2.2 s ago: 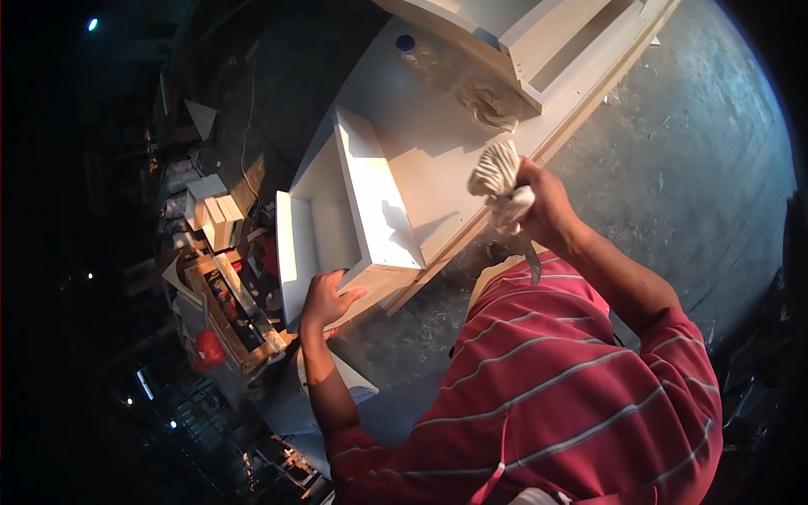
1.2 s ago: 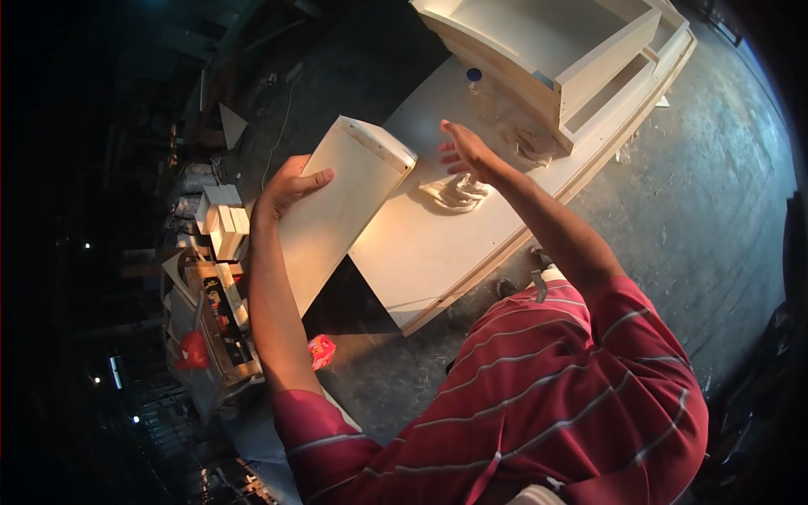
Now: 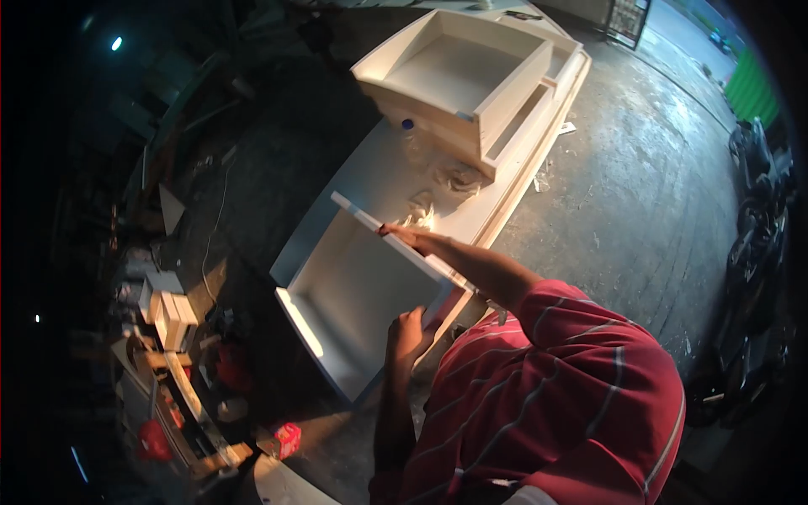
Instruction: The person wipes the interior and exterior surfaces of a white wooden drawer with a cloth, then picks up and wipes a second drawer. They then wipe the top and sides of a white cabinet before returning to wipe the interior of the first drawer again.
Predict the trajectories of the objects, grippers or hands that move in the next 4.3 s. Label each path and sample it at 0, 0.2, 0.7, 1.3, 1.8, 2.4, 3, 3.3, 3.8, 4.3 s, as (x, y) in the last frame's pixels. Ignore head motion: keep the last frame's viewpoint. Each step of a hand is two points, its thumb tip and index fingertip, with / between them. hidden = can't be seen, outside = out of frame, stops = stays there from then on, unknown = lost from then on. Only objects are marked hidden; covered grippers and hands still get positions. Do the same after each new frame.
white wooden drawer: (364, 297) (361, 297) (360, 298) (370, 296) (386, 241) (647, 81) (614, 46) (565, 35) (530, 38) (528, 40)
left hand: (439, 316)/(424, 311) (443, 320)/(430, 312) (440, 325)/(427, 315) (352, 356)/(351, 353) (312, 352)/(294, 327) (601, 80)/(592, 79) (590, 49)/(586, 50) (553, 47)/(545, 48) (525, 54)/(519, 56) (519, 53)/(511, 57)
right hand: (381, 229)/(377, 232) (379, 232)/(373, 236) (385, 226)/(381, 235) (390, 221)/(387, 236) (450, 144)/(431, 145) (693, 90)/(681, 90) (647, 37)/(638, 42) (575, 16)/(571, 22) (535, 14)/(529, 24) (533, 15)/(527, 24)

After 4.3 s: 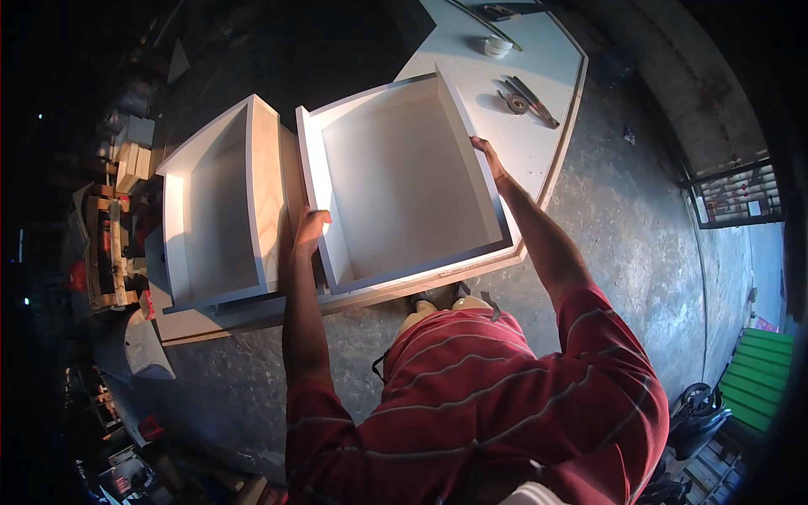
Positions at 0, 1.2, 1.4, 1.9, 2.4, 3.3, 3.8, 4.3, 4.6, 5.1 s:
white wiping cloth: (176, 299) (176, 299) (176, 299) (176, 299) (176, 299) (176, 299) (176, 299) (152, 312) (112, 348) (110, 339)
left hand: (328, 213)/(322, 208) (329, 208)/(322, 199) (329, 208)/(322, 201) (328, 198)/(320, 192) (376, 375)/(373, 374) (335, 414)/(331, 409) (250, 417)/(255, 414) (149, 367)/(150, 361) (110, 340)/(115, 332) (111, 338)/(111, 335)
right hand: (474, 133)/(452, 141) (475, 127)/(457, 136) (475, 128)/(457, 136) (481, 127)/(472, 129) (553, 253)/(549, 254) (416, 338)/(419, 335) (203, 324)/(202, 317) (153, 305)/(158, 299) (103, 343)/(108, 340) (113, 338)/(113, 334)

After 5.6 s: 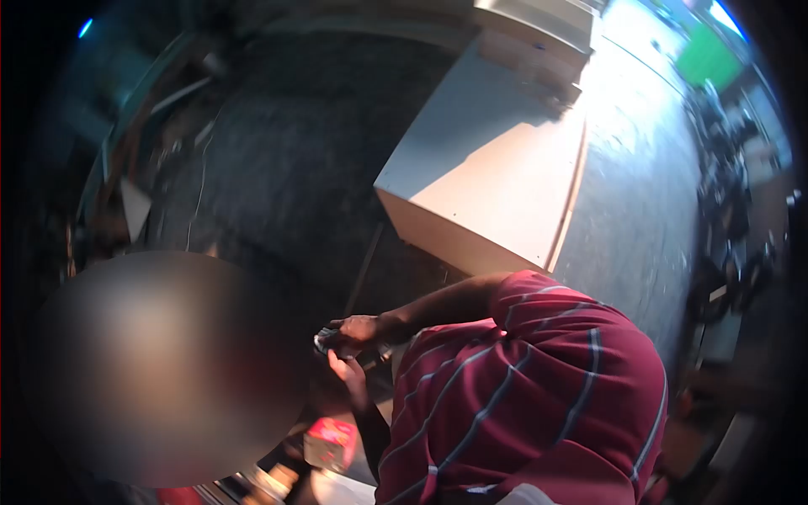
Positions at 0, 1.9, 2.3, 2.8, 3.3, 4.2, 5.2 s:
white wiping cloth: (328, 341) (600, 156) (504, 118) (200, 206) (162, 272) (130, 281) (120, 289)
left hand: (333, 345)/(325, 331) (298, 242)/(298, 245) (261, 212)/(265, 209) (191, 206)/(198, 202) (152, 275)/(154, 271) (122, 286)/(125, 285) (114, 296)/(117, 297)
right hand: (344, 350)/(323, 337) (598, 143)/(603, 146) (503, 99)/(495, 105) (184, 212)/(181, 203) (249, 167)/(252, 165) (150, 183)/(153, 183) (115, 210)/(120, 211)

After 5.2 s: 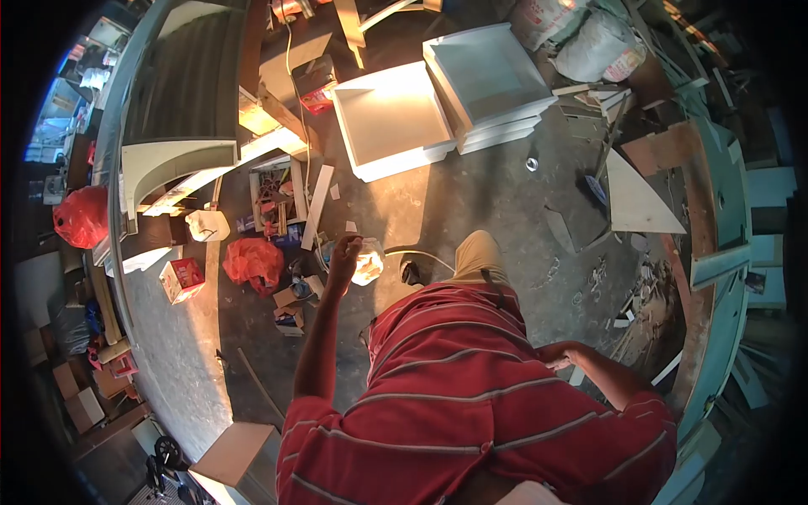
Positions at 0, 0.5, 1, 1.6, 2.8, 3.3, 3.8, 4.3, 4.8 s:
white wooden drawer: (486, 76) (486, 76) (486, 76) (486, 76) (486, 77) (431, 179) (363, 362) (310, 437) (253, 449)
white wiping cloth: (366, 261) (417, 212) (490, 144) (550, 141) (558, 114) (538, 155) (435, 256) (323, 367) (278, 397)
left hand: (358, 238)/(361, 237) (398, 190)/(405, 194) (470, 124)/(480, 133) (452, 119)/(443, 125) (463, 99)/(438, 95) (434, 237)/(411, 236) (400, 424)/(390, 424) (341, 479)/(331, 477) (268, 490)/(270, 489)
right hand: (532, 369)/(524, 364) (520, 160)/(518, 162) (485, 141)/(482, 143) (546, 118)/(541, 131) (551, 100)/(548, 104) (519, 143)/(515, 148) (404, 268)/(410, 270) (308, 373)/(310, 370) (258, 396)/(262, 396)

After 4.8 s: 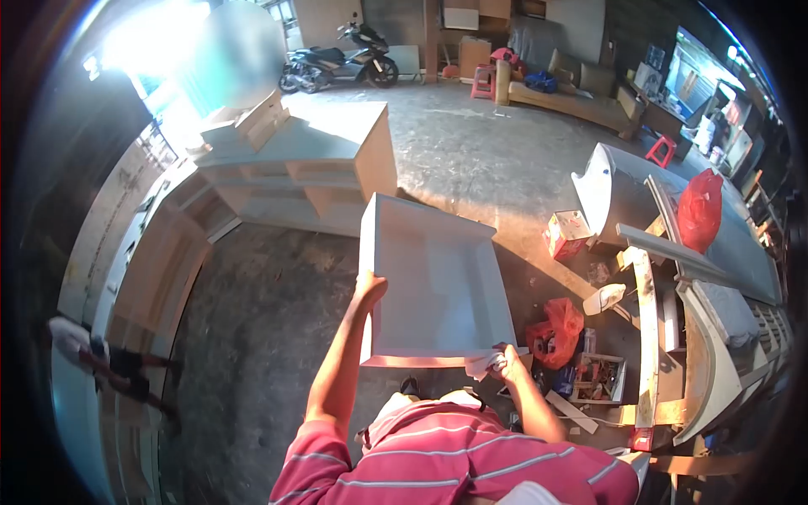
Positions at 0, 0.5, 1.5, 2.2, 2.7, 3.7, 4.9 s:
white wooden drawer: (436, 284) (474, 148) (420, 48) (362, 46) (340, 60) (360, 90) (347, 78)
white wiping cloth: (485, 365) (481, 230) (428, 93) (389, 81) (386, 82) (384, 91) (337, 94)
left hand: (380, 277)/(375, 271) (443, 120)/(437, 114) (407, 32)/(403, 31) (343, 42)/(335, 43) (333, 49)/(319, 49) (361, 59)/(357, 59) (334, 61)/(336, 57)
right hand: (496, 341)/(493, 344) (497, 215)/(488, 213) (435, 86)/(430, 87) (386, 76)/(382, 78) (376, 81)/(377, 85) (377, 95)/(382, 93) (337, 92)/(341, 94)

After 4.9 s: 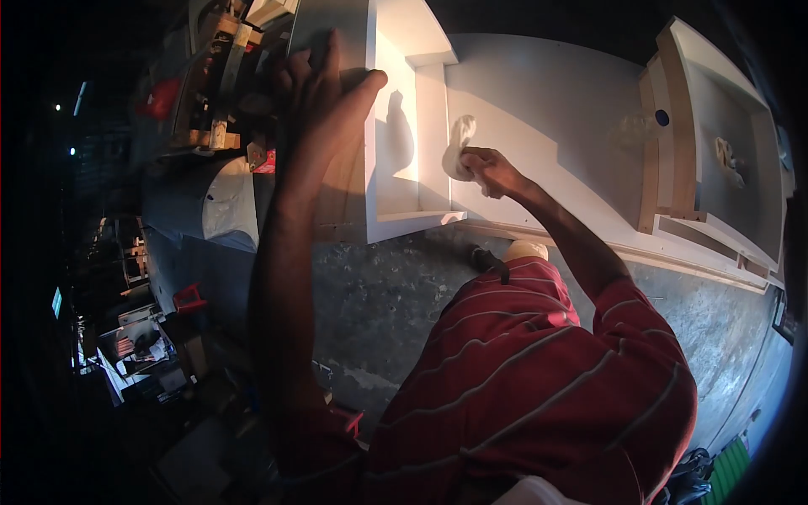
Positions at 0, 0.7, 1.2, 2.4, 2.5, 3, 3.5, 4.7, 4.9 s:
white wooden drawer: (391, 126) (402, 94) (408, 108) (409, 120) (410, 123) (368, 130) (359, 95) (359, 94) (363, 100)
white wiping cloth: (461, 149) (420, 148) (421, 76) (463, 182) (466, 186) (431, 150) (299, 99) (384, 2) (273, 15)
left hand: (379, 77)/(329, 32) (392, 85)/(352, 29) (395, 82)/(360, 28) (410, 75)/(323, 25) (409, 72)/(318, 27) (306, 102)/(269, 78) (299, 98)/(278, 75) (326, 82)/(272, 63) (374, 67)/(266, 47)
right hand: (466, 159)/(461, 173) (430, 161)/(417, 163) (422, 86)/(416, 84) (461, 163)/(452, 164) (464, 167)/(454, 170) (435, 153)/(424, 137) (287, 91)/(277, 80) outside outside

